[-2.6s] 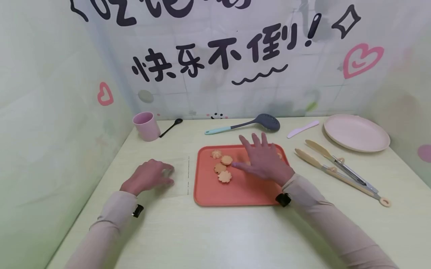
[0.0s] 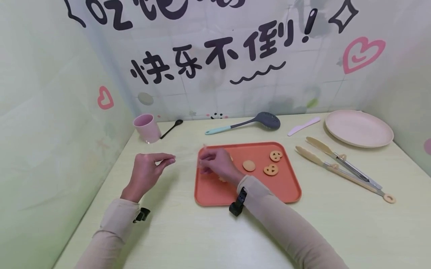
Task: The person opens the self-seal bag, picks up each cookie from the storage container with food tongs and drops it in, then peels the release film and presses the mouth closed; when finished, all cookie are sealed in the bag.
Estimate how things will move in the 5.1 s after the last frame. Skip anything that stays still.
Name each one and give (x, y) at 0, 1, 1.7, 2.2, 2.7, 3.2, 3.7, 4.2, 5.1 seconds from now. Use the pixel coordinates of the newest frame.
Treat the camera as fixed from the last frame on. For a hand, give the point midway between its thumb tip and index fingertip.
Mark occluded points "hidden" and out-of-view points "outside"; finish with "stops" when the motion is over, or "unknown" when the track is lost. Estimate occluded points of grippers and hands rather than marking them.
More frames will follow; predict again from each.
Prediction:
clear self-seal bag: (181, 160) (178, 166) (176, 164) (168, 166) (167, 168) (169, 168) (170, 170) (170, 169) (173, 171)
food tongs: (339, 166) (339, 166) (339, 166) (339, 166) (335, 160) (316, 155) (280, 163) (265, 169) (252, 168)
large flower-shaped cookie: (224, 179) (224, 179) (224, 179) (224, 179) (224, 179) (224, 179) (224, 179) (224, 179) (214, 172)
left hand: (175, 160) (176, 164) (168, 165) (161, 165) (161, 167) (162, 168) (164, 169) stops
right hand: (199, 160) (199, 158) (293, 152) (335, 160) (337, 163) (318, 160) (281, 167) (263, 173) (250, 173)

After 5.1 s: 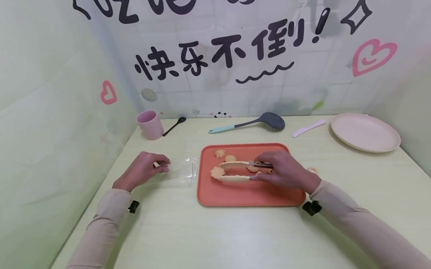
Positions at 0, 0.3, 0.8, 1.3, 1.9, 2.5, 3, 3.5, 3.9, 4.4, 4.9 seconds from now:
food tongs: (260, 172) (241, 171) (219, 170) (215, 166) (206, 166) (209, 167) (249, 164) (263, 170) (267, 172) (255, 166) (240, 166)
large flower-shaped cookie: (218, 173) (200, 172) (181, 173) (179, 171) (170, 172) (171, 176) stops
smiley-face cookie: (225, 168) (225, 168) (225, 168) (225, 168) (225, 168) (225, 168) (225, 168) (225, 168) (225, 168) (220, 166) (201, 167)
right hand: (254, 175) (235, 173) (213, 173) (212, 171) (203, 171) (205, 171) (241, 167) (260, 175) (261, 175) (252, 170) (235, 171)

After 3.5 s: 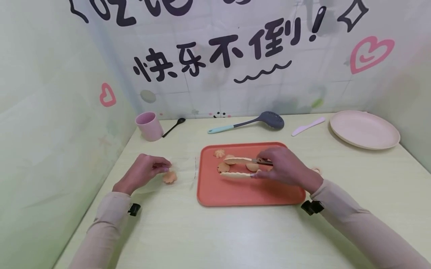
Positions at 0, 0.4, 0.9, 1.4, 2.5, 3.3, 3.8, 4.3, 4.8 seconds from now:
food tongs: (261, 169) (265, 171) (253, 165) (238, 165) (206, 169) (243, 163) (263, 156) (263, 157) (257, 159)
smiley-face cookie: (223, 167) (223, 167) (219, 165) (200, 167) (173, 173) (173, 176) stops
plain round cookie: (230, 158) (230, 158) (230, 158) (230, 158) (230, 158) (230, 158) (230, 158) (227, 154) (219, 156)
right hand: (259, 174) (260, 174) (251, 169) (234, 170) (201, 174) (237, 167) (259, 159) (260, 161) (253, 164)

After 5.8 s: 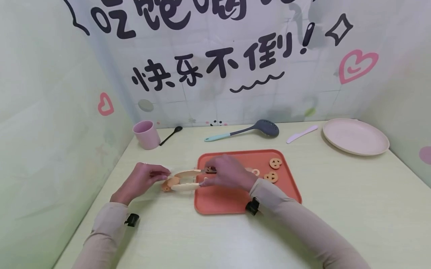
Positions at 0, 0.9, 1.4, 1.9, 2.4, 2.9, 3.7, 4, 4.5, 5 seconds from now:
food tongs: (207, 177) (226, 174) (260, 163) (248, 161) (247, 161) (240, 167) (209, 176) (207, 176) (239, 172) (287, 174)
plain round cookie: (174, 181) (186, 183) (186, 183) (187, 182) (187, 183) hidden hidden hidden (188, 182) (187, 183)
small flower-shaped cookie: (216, 160) (216, 160) (216, 160) (216, 160) (215, 161) (202, 168) (175, 176) (174, 179) stops
right hand: (204, 183) (220, 177) (255, 165) (243, 163) (245, 165) (237, 172) (207, 180) (208, 181) (238, 177) (283, 179)

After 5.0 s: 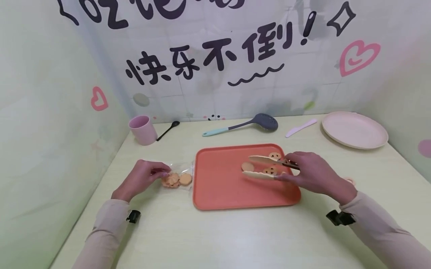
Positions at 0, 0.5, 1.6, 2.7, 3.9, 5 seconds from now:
food tongs: (287, 170) (288, 171) (239, 173) (204, 171) (292, 171) (313, 178)
plain round cookie: (247, 167) (247, 168) (201, 174) (171, 175) stops
right hand: (283, 175) (286, 177) (238, 177) (204, 176) (287, 175) (312, 183)

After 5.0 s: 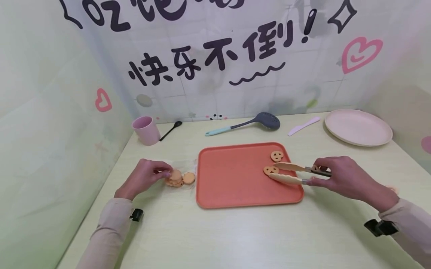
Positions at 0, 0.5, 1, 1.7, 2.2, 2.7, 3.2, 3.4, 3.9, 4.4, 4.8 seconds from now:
food tongs: (315, 176) (295, 175) (244, 170) (218, 170) (205, 170) (210, 169) (250, 165) (260, 166) (302, 156) (313, 153) (309, 151)
smiley-face cookie: (271, 171) (253, 172) (208, 172) (184, 174) (174, 171) (176, 173) stops
right hand: (314, 182) (293, 181) (242, 176) (215, 175) (203, 174) (209, 173) (248, 171) (259, 170) (300, 161) (309, 157) (308, 156)

